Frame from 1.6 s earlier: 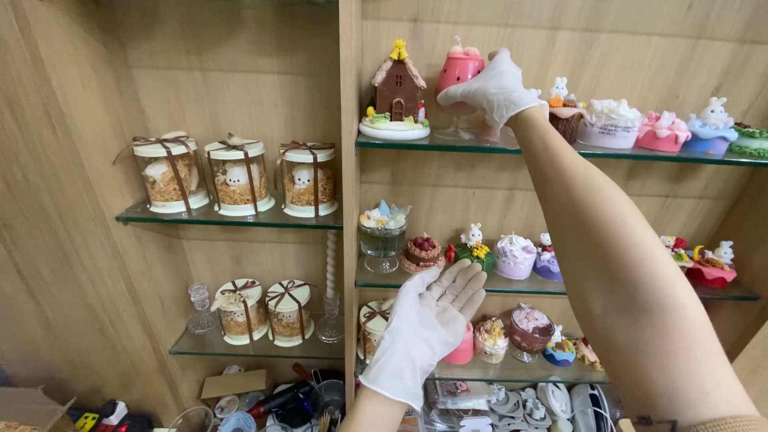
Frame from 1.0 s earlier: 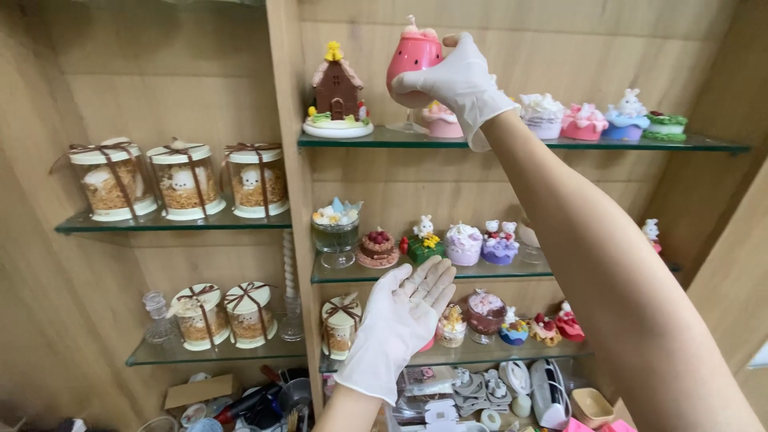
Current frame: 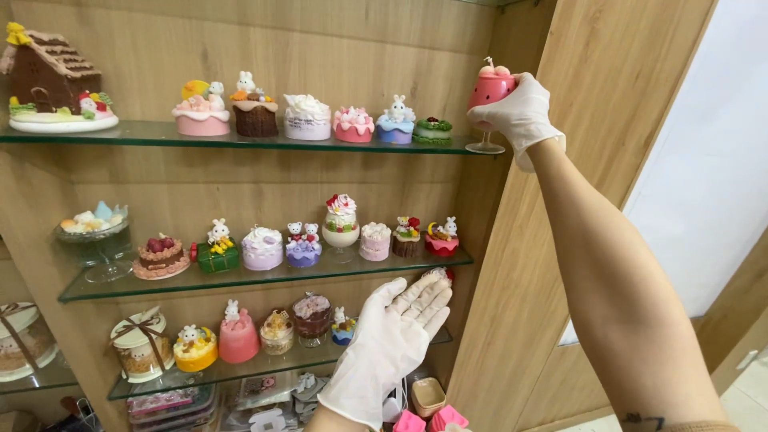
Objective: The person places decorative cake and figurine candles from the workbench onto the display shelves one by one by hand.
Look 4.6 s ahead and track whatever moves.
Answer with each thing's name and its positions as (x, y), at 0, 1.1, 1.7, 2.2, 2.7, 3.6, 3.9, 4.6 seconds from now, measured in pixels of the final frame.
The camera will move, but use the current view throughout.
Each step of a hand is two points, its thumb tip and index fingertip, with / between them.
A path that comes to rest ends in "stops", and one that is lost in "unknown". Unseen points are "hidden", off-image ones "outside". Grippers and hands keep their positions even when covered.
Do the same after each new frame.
left hand: (401, 282)/(431, 276) (413, 245)/(439, 241) (404, 245)/(430, 241) (401, 246)/(425, 242) (392, 257)/(418, 250) (372, 270)/(400, 261) (306, 305)/(331, 286) outside
right hand: (469, 111)/(497, 87) (453, 112)/(483, 90) (475, 141)/(486, 123) (455, 140)/(466, 132) (459, 135)/(460, 135) (402, 181)/(408, 154) (330, 251)/(326, 231) outside

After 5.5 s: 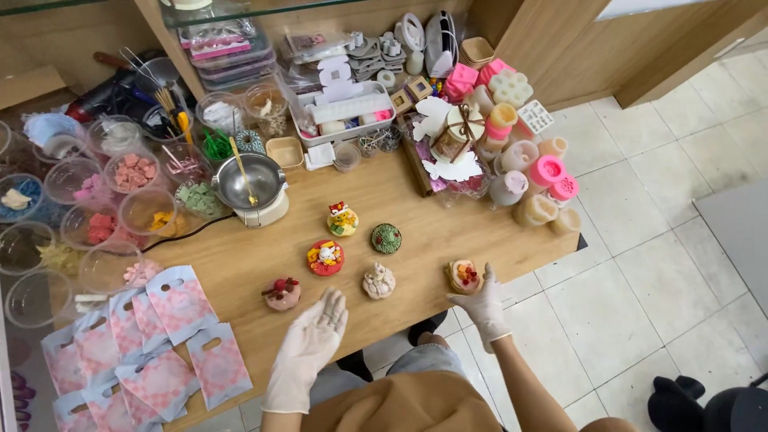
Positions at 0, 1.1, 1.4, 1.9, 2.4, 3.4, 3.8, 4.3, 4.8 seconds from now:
fruit-topped layered cake candle: (463, 276) (471, 240) (480, 200) (502, 109) (517, 15) outside hidden outside outside
left hand: (320, 302)/(328, 290) (392, 258)/(413, 259) (428, 183)/(459, 184) (440, 113)/(459, 100) (453, 4)/(479, 7) outside outside outside outside
right hand: (449, 295)/(491, 263) (463, 261)/(481, 212) (487, 236)/(478, 141) (530, 154)/(496, 49) (539, 65)/outside outside unknown

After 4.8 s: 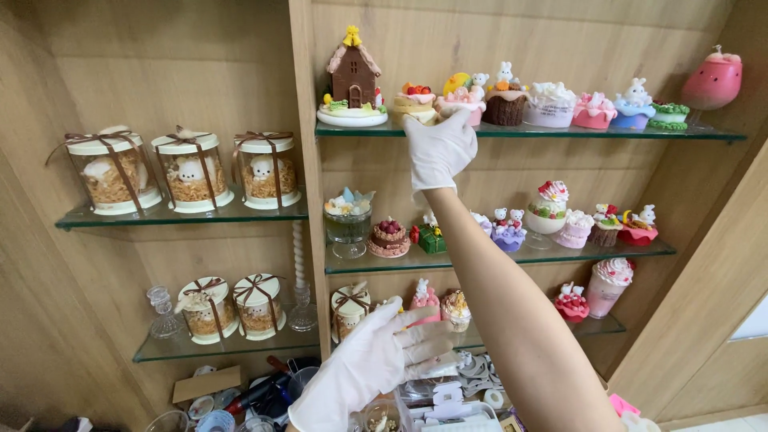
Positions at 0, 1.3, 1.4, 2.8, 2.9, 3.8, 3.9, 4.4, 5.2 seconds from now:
left hand: (395, 300)/(435, 314) (399, 308)/(440, 321) (392, 314)/(430, 317) outside outside outside outside outside outside
right hand: (406, 118)/(447, 112) (403, 117)/(439, 112) (419, 132)/(440, 122) outside outside outside outside outside outside

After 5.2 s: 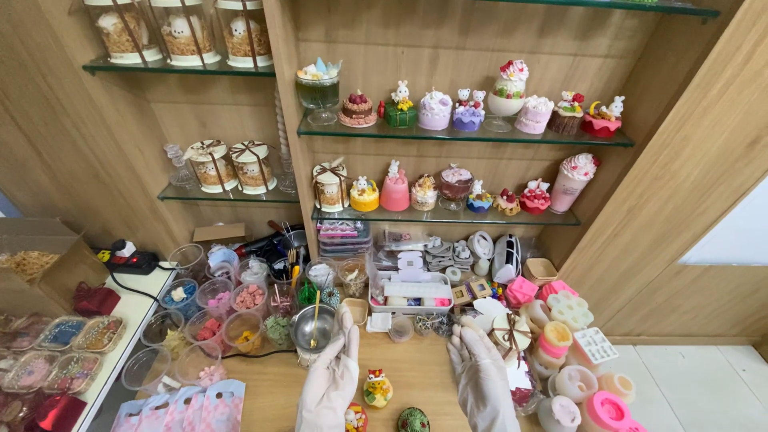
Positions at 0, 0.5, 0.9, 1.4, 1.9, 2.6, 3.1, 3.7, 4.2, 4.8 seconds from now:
left hand: (337, 338)/(337, 311) (346, 340)/(345, 314) (321, 359)/(322, 332) outside/(257, 409) outside outside outside outside outside outside
right hand: (469, 333)/(465, 322) (477, 338)/(474, 327) (464, 337)/(460, 328) (434, 362)/(430, 354) outside/(404, 424) outside outside outside/(467, 420) outside/(469, 416) (526, 361)/(548, 313)

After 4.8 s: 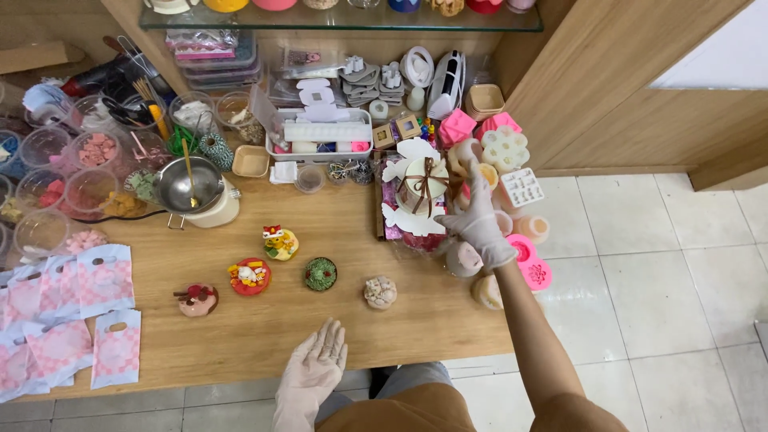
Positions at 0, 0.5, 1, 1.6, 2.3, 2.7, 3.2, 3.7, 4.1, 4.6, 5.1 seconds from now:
clear ribboned candle gift box: (422, 186) (425, 181) (369, 110) (235, 33) outside hidden hidden hidden hidden hidden hidden
left hand: (313, 336)/(327, 323) (297, 342)/(311, 325) (321, 141)/(348, 115) (172, 52)/(222, 38) outside unknown
right hand: (435, 219)/(470, 163) (414, 192)/(453, 143) (347, 115)/outside (266, 153)/outside (41, 69)/outside unknown

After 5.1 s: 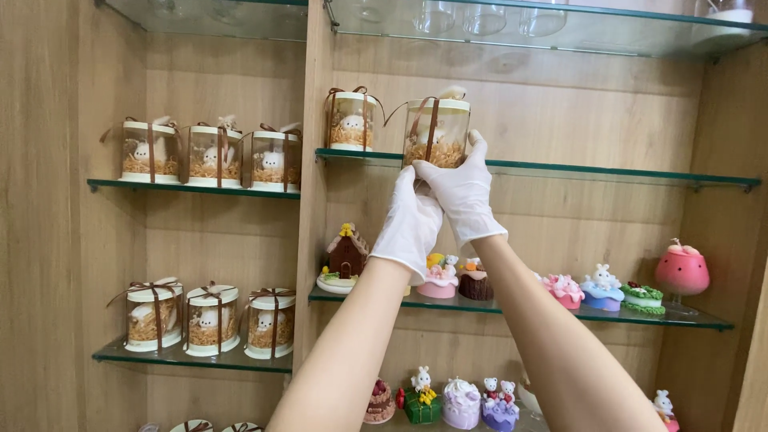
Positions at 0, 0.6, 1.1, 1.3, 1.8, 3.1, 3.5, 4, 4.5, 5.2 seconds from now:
clear ribboned candle gift box: (434, 136) (429, 123) (418, 123) (417, 123) (417, 125) (427, 118) (427, 118) hidden hidden hidden
left hand: (409, 166)/(424, 165) (413, 168)/(429, 164) (414, 184)/(394, 143) (410, 182)/(410, 138) (406, 183)/(409, 142) (413, 194)/(414, 150) (447, 302)/(444, 277) outside outside unknown
right hand: (418, 163)/(475, 131) (414, 143)/(460, 121) (408, 150)/(445, 119) (414, 164)/(421, 132) (414, 172)/(420, 136) (426, 177)/(430, 143) (465, 277)/(466, 261) outside outside unknown

